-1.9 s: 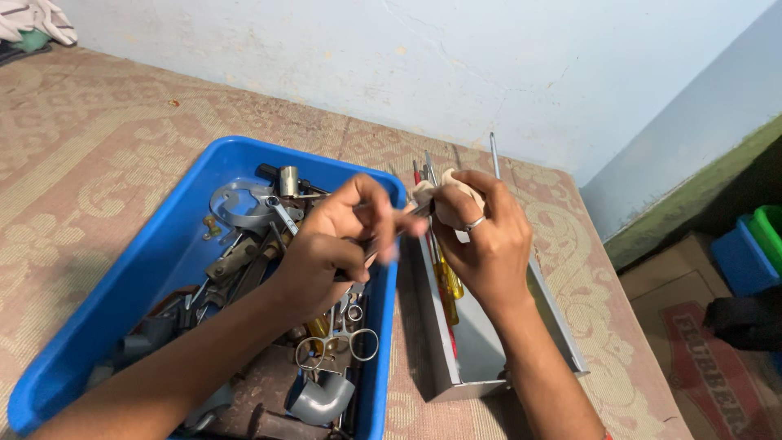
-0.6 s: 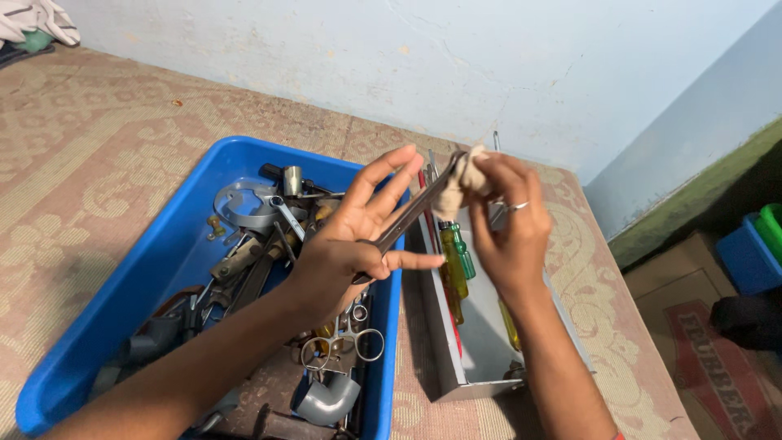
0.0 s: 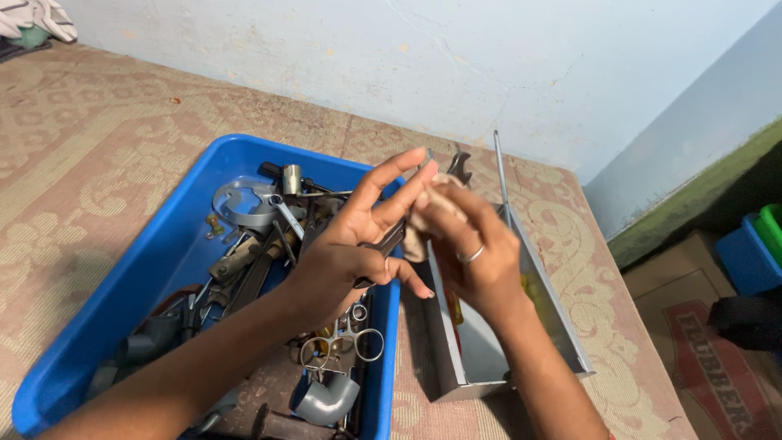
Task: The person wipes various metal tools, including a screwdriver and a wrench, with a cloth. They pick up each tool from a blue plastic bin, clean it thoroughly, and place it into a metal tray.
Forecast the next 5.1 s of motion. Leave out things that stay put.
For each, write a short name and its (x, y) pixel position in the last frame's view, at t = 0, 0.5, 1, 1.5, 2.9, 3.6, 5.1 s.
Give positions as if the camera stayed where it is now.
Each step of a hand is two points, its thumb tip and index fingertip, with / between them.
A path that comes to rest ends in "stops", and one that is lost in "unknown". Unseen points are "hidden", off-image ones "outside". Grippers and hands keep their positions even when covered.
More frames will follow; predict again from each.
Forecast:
dark metal open-ended wrench: (404, 225) (409, 224) (419, 221) (429, 218) (416, 214) (421, 218) (406, 210)
beige cloth rag: (430, 211) (436, 209) (459, 189) (489, 177) (460, 184) (458, 194) (457, 186)
left hand: (382, 274)/(417, 152) (381, 278)/(419, 163) (380, 281)/(417, 165) (380, 284)/(422, 166) (383, 276)/(404, 153) (384, 277)/(416, 165) (402, 229)/(389, 223)
right hand: (443, 219)/(437, 197) (440, 221)/(436, 202) (452, 217)/(449, 186) (481, 195)/(472, 176) (474, 211)/(471, 172) (462, 210)/(458, 164) (459, 204)/(450, 168)

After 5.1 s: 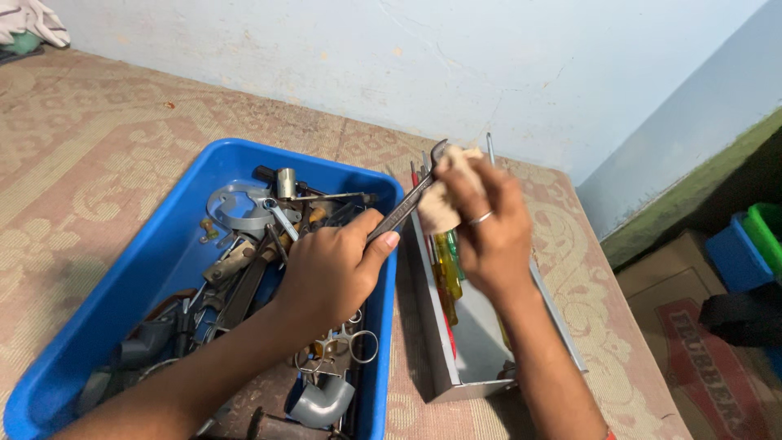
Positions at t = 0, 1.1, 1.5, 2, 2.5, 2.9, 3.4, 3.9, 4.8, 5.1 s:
dark metal open-ended wrench: (398, 214) (396, 219) (398, 219) (410, 216) (412, 214) (410, 218) (399, 219) (399, 221) (409, 228) (404, 229)
beige cloth rag: (448, 189) (427, 204) (422, 212) (465, 185) (466, 177) (459, 183) (428, 202) (436, 195) (474, 178) (455, 183)
left hand: (395, 233)/(382, 226) (397, 238)/(400, 236) (386, 218)/(396, 248) (384, 216)/(399, 252) (382, 212)/(400, 254) (386, 216)/(398, 258) (379, 209)/(388, 259) (381, 212)/(388, 260) (400, 260)/(409, 251) (407, 270)/(407, 254)
right hand: (451, 208)/(441, 171) (453, 222)/(433, 203) (444, 227)/(426, 211) (473, 210)/(457, 184) (472, 209)/(454, 190) (452, 214)/(438, 202) (440, 230)/(419, 220) (439, 219)/(418, 211) (474, 201)/(451, 186) (456, 212)/(434, 206)

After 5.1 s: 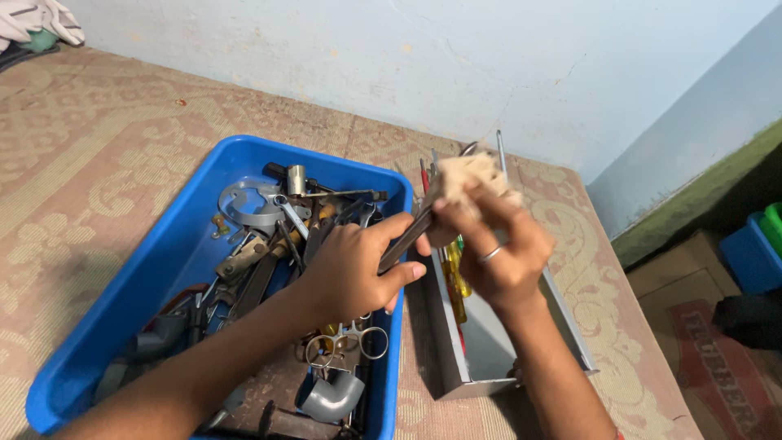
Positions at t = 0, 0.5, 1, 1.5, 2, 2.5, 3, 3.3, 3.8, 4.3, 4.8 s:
dark metal open-ended wrench: (415, 227) (424, 226) (421, 226) (421, 228) (412, 236) (419, 237) (427, 230) (412, 238) (424, 236) (421, 230) (396, 227)
beige cloth rag: (468, 182) (495, 169) (490, 174) (484, 182) (455, 200) (464, 193) (492, 178) (455, 197) (482, 177) (485, 181) (422, 197)
left hand: (419, 269)/(418, 252) (403, 275)/(429, 243) (395, 278)/(417, 259) (400, 283)/(416, 268) (401, 272)/(417, 257) (395, 272)/(411, 256) (391, 271)/(410, 257) (395, 267)/(410, 237) (388, 274)/(413, 258) (393, 265)/(416, 223) (401, 262)/(420, 226)
right hand: (468, 211)/(446, 205) (493, 199)/(483, 184) (486, 206)/(477, 191) (470, 217)/(460, 202) (457, 236)/(444, 216) (464, 232)/(454, 209) (488, 211)/(485, 191) (445, 231)/(435, 224) (458, 207)/(458, 206) (472, 202)/(468, 195) (432, 252)/(409, 225)

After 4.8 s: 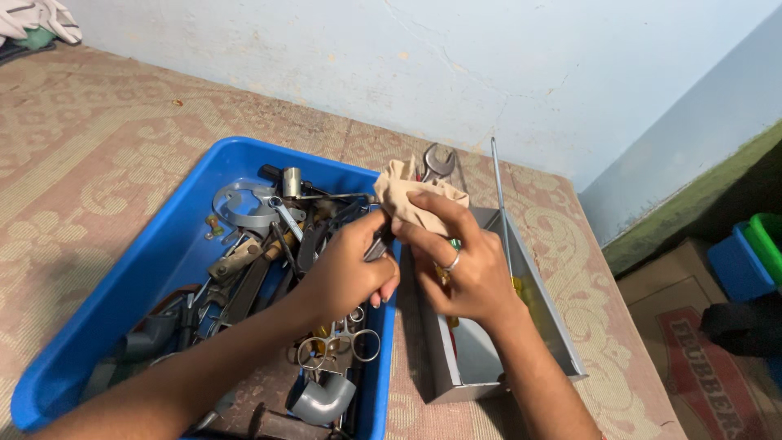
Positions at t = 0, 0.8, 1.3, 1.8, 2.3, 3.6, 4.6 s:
dark metal open-ended wrench: (390, 229) (397, 243) (407, 238) (416, 235) (414, 243) (404, 247) (399, 237)
beige cloth rag: (415, 198) (431, 205) (447, 198) (482, 186) (461, 196) (442, 213) (431, 213)
left hand: (394, 262)/(413, 227) (399, 277)/(425, 246) (390, 268)/(409, 244) (386, 271)/(406, 253) (390, 275)/(410, 256) (386, 270)/(408, 248) (386, 264)/(399, 232)
right hand: (425, 253)/(402, 226) (429, 225)/(430, 213) (438, 223)/(437, 217) (464, 204)/(467, 201) (463, 215)/(457, 211) (431, 239)/(445, 235) (438, 213)/(454, 205)

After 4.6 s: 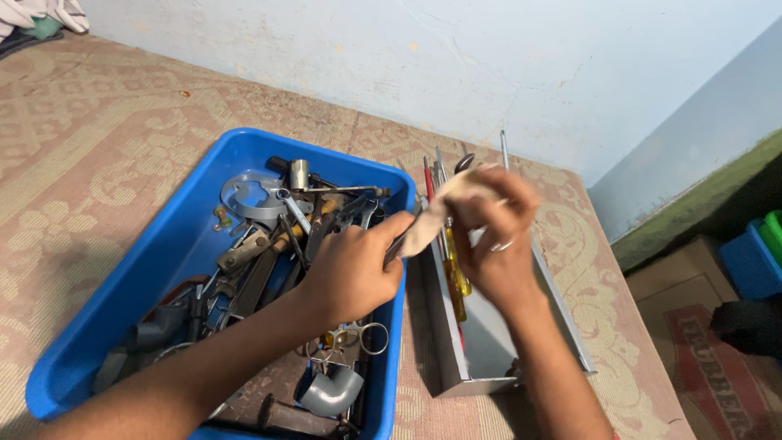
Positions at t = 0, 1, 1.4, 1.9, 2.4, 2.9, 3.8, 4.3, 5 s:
beige cloth rag: (447, 205) (539, 170) (472, 174) (477, 169) (490, 165) (471, 172) (430, 205) (485, 182) (452, 199)
left hand: (399, 256)/(413, 225) (398, 280)/(420, 260) (398, 270)/(420, 253) (396, 268)/(417, 248) (399, 263)/(420, 242) (396, 260)/(415, 241) (396, 253)/(416, 218) (393, 260)/(415, 237) (398, 254)/(415, 222)
right hand: (453, 206)/(473, 198) (514, 187)/(496, 168) (477, 204)/(486, 161) (493, 201)/(491, 163) (506, 190)/(496, 163) (489, 203)/(483, 174) (463, 224)/(450, 196) (482, 200)/(502, 173) (465, 227)/(464, 197)

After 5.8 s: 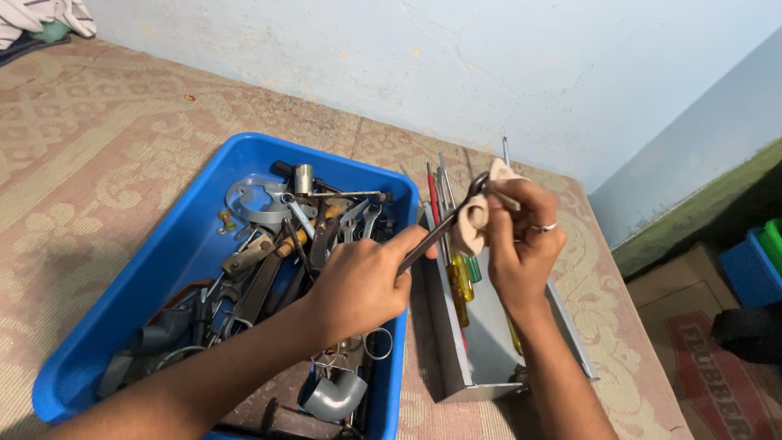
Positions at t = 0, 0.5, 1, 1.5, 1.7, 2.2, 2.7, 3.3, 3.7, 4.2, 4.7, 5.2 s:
dark metal open-ended wrench: (429, 240) (416, 234) (413, 237) (428, 239) (415, 243) (417, 241) (426, 240) (409, 244) (412, 238) (417, 233) (419, 242) (416, 233)
beige cloth rag: (483, 208) (469, 196) (448, 205) (489, 189) (448, 216) (452, 208) (486, 194) (434, 224) (439, 216) (482, 183) (461, 204) (455, 210)
left hand: (403, 272)/(426, 249) (396, 265)/(419, 241) (403, 262)/(421, 229) (400, 274)/(422, 246) (404, 269)/(422, 239) (405, 270)/(424, 249) (407, 270)/(421, 251) (413, 261)/(419, 245) (410, 257)/(419, 228) (404, 264)/(420, 249) (411, 278)/(423, 251) (405, 259)/(409, 228)
right hand: (496, 201)/(506, 185) (452, 210)/(479, 166) (454, 223)/(461, 189) (478, 206)/(495, 175) (445, 232)/(456, 203) (451, 224)/(460, 194) (473, 204)/(486, 177) (444, 236)/(445, 204) (453, 231)/(469, 198) (474, 211)/(500, 177) (463, 229)/(473, 196) (463, 224)/(469, 199)

